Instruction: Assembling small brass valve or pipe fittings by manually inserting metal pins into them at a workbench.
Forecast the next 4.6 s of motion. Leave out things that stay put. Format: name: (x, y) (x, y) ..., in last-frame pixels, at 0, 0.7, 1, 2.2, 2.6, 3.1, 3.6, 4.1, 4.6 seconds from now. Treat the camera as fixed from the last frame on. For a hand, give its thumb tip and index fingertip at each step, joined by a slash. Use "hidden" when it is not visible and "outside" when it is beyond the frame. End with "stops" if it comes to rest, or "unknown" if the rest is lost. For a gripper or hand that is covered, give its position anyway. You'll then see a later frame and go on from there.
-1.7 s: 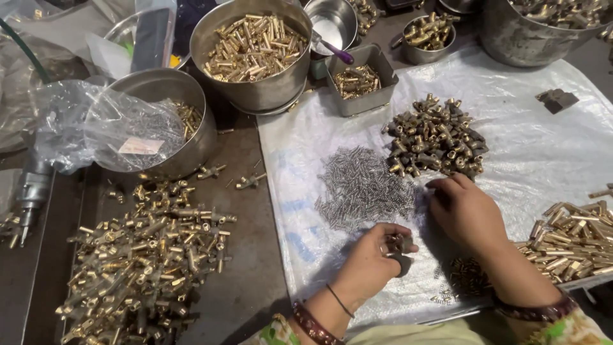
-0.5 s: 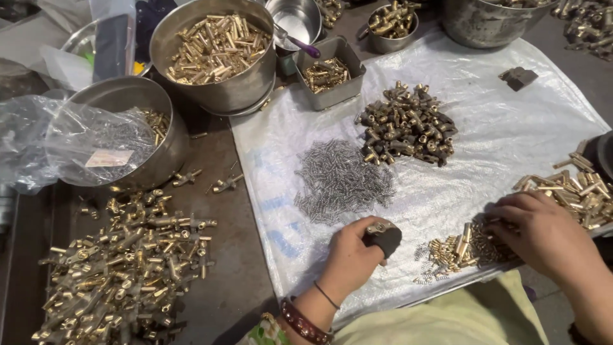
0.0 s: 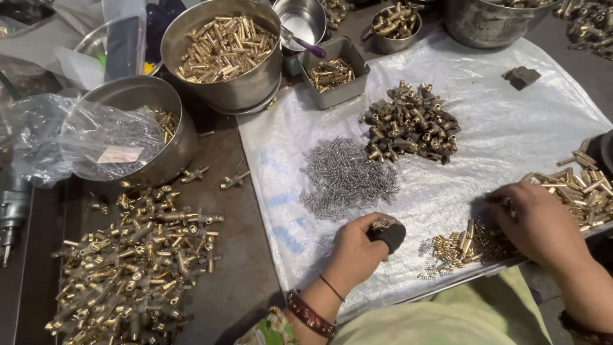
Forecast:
handful of brass valve fittings: (382, 224) (402, 240) (390, 251) (381, 240) (392, 254) (388, 250) (392, 221) (387, 229) (380, 221)
pile of dark brass valve bodies: (410, 124) (410, 124) (410, 124) (410, 124) (410, 124) (417, 124) (393, 149) (395, 154) (395, 154)
left hand: (387, 242)/(396, 223) (399, 258)/(410, 247) (397, 241)/(405, 251) (371, 209)/(385, 232) (392, 225)/(403, 239) (392, 219)/(399, 245) (378, 226)/(394, 224) (386, 239)/(399, 224) (387, 242)/(396, 212)
right hand: (492, 208)/(494, 194) (422, 241)/(414, 222) (475, 213)/(471, 194) (394, 238)/(393, 227) (419, 220)/(413, 209) (428, 94)/(427, 89) (428, 154)/(423, 133) (436, 213)/(435, 198) (441, 247)/(437, 230)

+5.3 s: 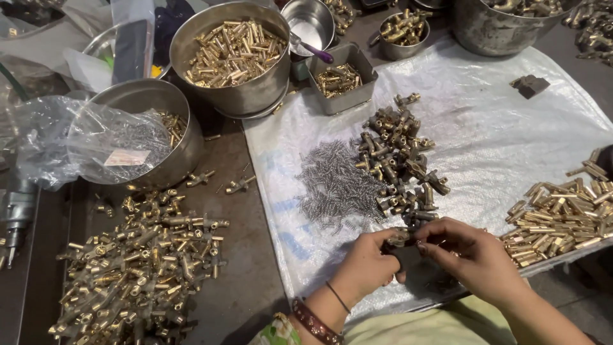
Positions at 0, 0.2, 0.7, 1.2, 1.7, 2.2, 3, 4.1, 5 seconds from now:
handful of brass valve fittings: (397, 241) (395, 238) (394, 238) (400, 243) (406, 258) (394, 241) (408, 254) (386, 253) (387, 255)
left hand: (400, 258)/(413, 244) (400, 261)/(409, 243) (396, 258)/(407, 238) (398, 260)/(404, 237) (406, 275)/(421, 260) (397, 256)/(408, 234) (404, 274)/(416, 259) (387, 219)/(404, 257) (387, 230)/(401, 239)
right hand: (428, 249)/(421, 235) (428, 248)/(421, 232) (426, 246)/(420, 233) (430, 244)/(425, 231) (509, 217)/(503, 198) (515, 209)/(524, 197) (430, 255)/(423, 240) (402, 221)/(393, 206) (410, 251)/(409, 240)

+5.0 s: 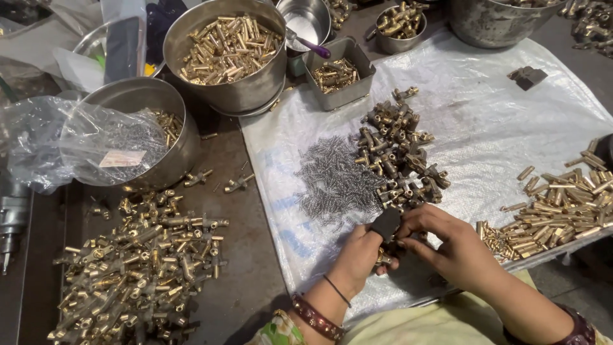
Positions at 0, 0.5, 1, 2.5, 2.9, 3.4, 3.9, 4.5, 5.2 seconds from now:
handful of brass valve fittings: (387, 251) (406, 259) (382, 239) (389, 237) (392, 236) (375, 225) (377, 223) (378, 224) (394, 238)
left hand: (386, 226)/(400, 235) (399, 247)/(413, 253) (387, 233)/(397, 221) (396, 248)/(399, 238) (399, 253)/(406, 238) (386, 229)/(383, 211) (389, 237)/(395, 216) (389, 230)/(389, 218) (395, 253)/(400, 235)
right hand: (409, 247)/(408, 235) (443, 186)/(446, 169) (432, 255)/(426, 243) (424, 266)/(419, 245) (423, 245)/(416, 233) (425, 212)/(419, 201) (438, 202)/(435, 185) (496, 181)/(491, 164) (416, 229)/(412, 216)

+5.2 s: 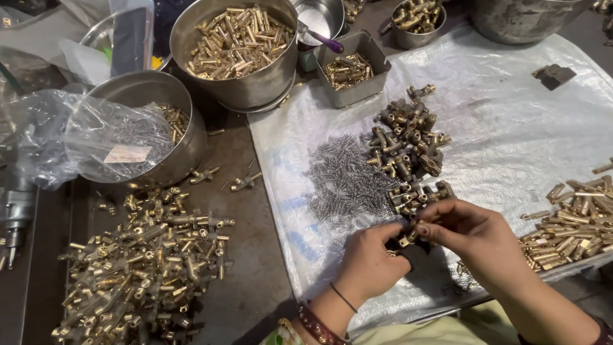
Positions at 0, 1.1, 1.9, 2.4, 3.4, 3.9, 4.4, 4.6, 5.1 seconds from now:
handful of brass valve fittings: (403, 241) (375, 244) (384, 213) (420, 205) (403, 204) (392, 208) (327, 191) hidden hidden
left hand: (404, 256)/(409, 237) (369, 202)/(393, 233) (374, 171)/(402, 201) (413, 163)/(429, 187) (392, 171)/(405, 188) (384, 177)/(389, 185) (315, 174)/(332, 176) (178, 208)/(164, 195) (226, 171)/(210, 143)
right hand: (427, 231)/(422, 218) (463, 260)/(462, 240) (475, 263)/(465, 243) (445, 200)/(445, 187) (431, 191)/(429, 178) (420, 190)/(419, 177) (443, 169)/(441, 137) (445, 173)/(444, 145) (451, 146)/(445, 124)

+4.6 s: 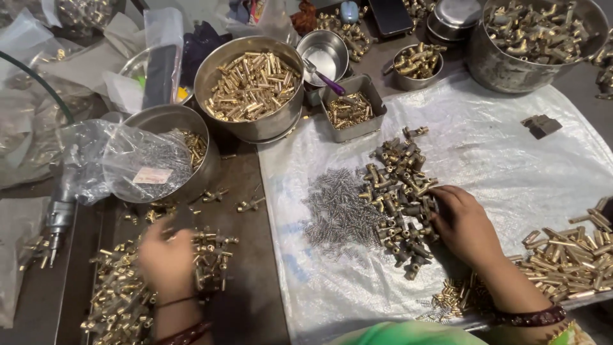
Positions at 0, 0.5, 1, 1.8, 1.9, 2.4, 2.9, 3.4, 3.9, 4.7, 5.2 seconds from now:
handful of brass valve fittings: hidden hidden (403, 257) (392, 225) (392, 229) (399, 252) (406, 264) (407, 259) (402, 256) (406, 288) (392, 269)
left hand: (187, 230)/(176, 217) (229, 206)/(218, 181) (407, 241)/(415, 231) (400, 238)/(408, 221) (393, 248)/(406, 220) (407, 268)/(412, 242) (413, 278)/(423, 255) (412, 280)/(422, 265) (407, 278)/(425, 254) (412, 282)/(419, 281) (396, 243)/(406, 268)
right hand: (431, 216)/(431, 190) (439, 190)/(434, 170) (465, 197)/(468, 187) (423, 310)/(411, 293) (423, 307)/(408, 285) (430, 249)/(423, 240) (424, 263)/(425, 256) (425, 262)/(429, 252) (498, 262)/(502, 245) (429, 274)/(424, 259) (508, 274)/(509, 259)

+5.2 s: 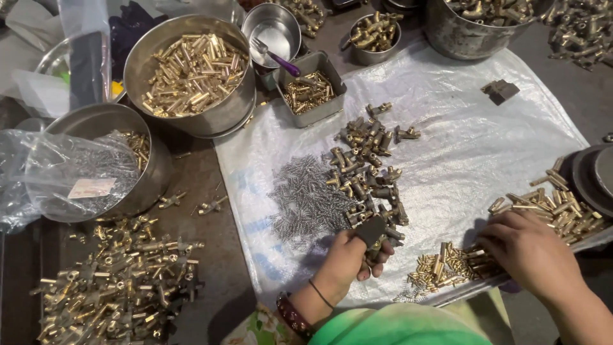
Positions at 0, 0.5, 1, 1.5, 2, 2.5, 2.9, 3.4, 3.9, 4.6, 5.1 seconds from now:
handful of brass valve fittings: (374, 254) (374, 252) (378, 257) (381, 267) (358, 245) (378, 236) (381, 245) (382, 253) (404, 269) (391, 250) (387, 275)
left hand: (375, 228)/(388, 251) (373, 223)/(386, 247) (372, 229)/(385, 243) (380, 240)/(392, 254) (356, 218)/(366, 238) (392, 254)/(394, 226) (385, 262)/(391, 249) (383, 270)/(392, 255) (407, 283)/(420, 274) (390, 267)/(402, 250) (394, 267)/(403, 262)
right hand: (484, 245)/(485, 229) (472, 239)/(479, 223) (395, 257)/(396, 245) (396, 265)/(396, 252) (404, 239)/(399, 215) (419, 225)/(413, 208) (409, 237)/(404, 222) (397, 255)/(396, 246) (501, 212)/(517, 201) (412, 240)/(404, 228) (410, 246)/(402, 230)

